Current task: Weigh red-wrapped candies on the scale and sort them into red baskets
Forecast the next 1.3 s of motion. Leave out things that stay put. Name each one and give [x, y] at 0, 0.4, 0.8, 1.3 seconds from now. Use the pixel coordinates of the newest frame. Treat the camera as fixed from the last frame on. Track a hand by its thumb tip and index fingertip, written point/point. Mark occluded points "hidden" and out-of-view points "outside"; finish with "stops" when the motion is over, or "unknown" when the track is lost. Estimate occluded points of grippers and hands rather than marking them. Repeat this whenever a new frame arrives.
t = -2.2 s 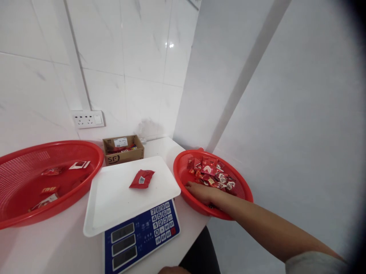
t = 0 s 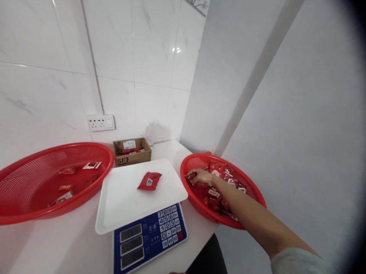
bunch of small red candies: [192, 177] [185, 163] [166, 189] [157, 195]
right hand: [190, 181]/[187, 177] [184, 169]/[179, 161] [159, 182]/[160, 166] [143, 191]/[144, 172]

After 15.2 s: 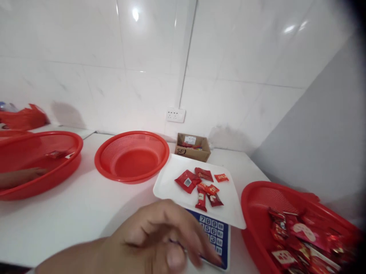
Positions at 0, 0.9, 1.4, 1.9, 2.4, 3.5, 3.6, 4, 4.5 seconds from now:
large red packet with QR code: [188, 180] [196, 182] [179, 165] [143, 168] stops
bunch of small red candies: [208, 196] [208, 196] [208, 196] [208, 196] [216, 197] [146, 153] [148, 159] [151, 164] [151, 164]
dark red and orange candy pair: [210, 176] [210, 176] [210, 176] [210, 176] [210, 176] [210, 176] [210, 176] [210, 176] [226, 178]
left hand: [175, 235]/[182, 231] [204, 192]/[203, 176] [176, 172]/[181, 161] [207, 196]/[206, 182] [222, 201]/[217, 194] [151, 149]/[148, 151] [155, 151]/[150, 151] [198, 170]/[197, 162] [231, 186]/[227, 177]

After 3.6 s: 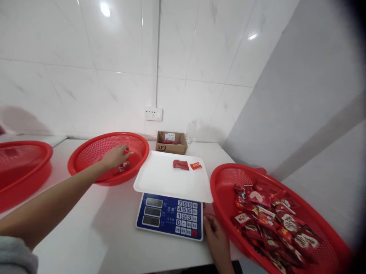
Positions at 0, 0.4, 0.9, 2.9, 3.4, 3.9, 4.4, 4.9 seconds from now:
bunch of small red candies: [126, 159] [116, 160] stops
dark red and orange candy pair: [186, 165] [186, 165] [198, 166] hidden [127, 170] hidden hidden hidden
left hand: [133, 151]/[129, 152] [174, 163]/[173, 156] [202, 172]/[200, 166] unknown
right hand: [203, 216]/[200, 217] [203, 216]/[200, 217] [203, 217]/[201, 218] [203, 217]/[202, 217] [202, 217]/[201, 217] [202, 217]/[202, 218] [202, 217]/[202, 217] [213, 239]/[207, 234]

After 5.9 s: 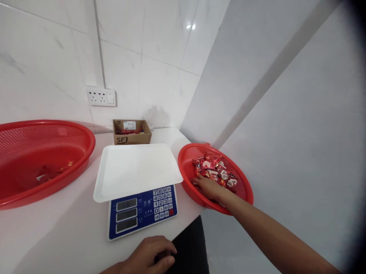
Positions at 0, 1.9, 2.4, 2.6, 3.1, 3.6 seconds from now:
handful of red-wrapped candies: hidden hidden hidden hidden [191, 154] [156, 163]
right hand: [196, 188]/[190, 184] [195, 175]/[192, 164] unknown

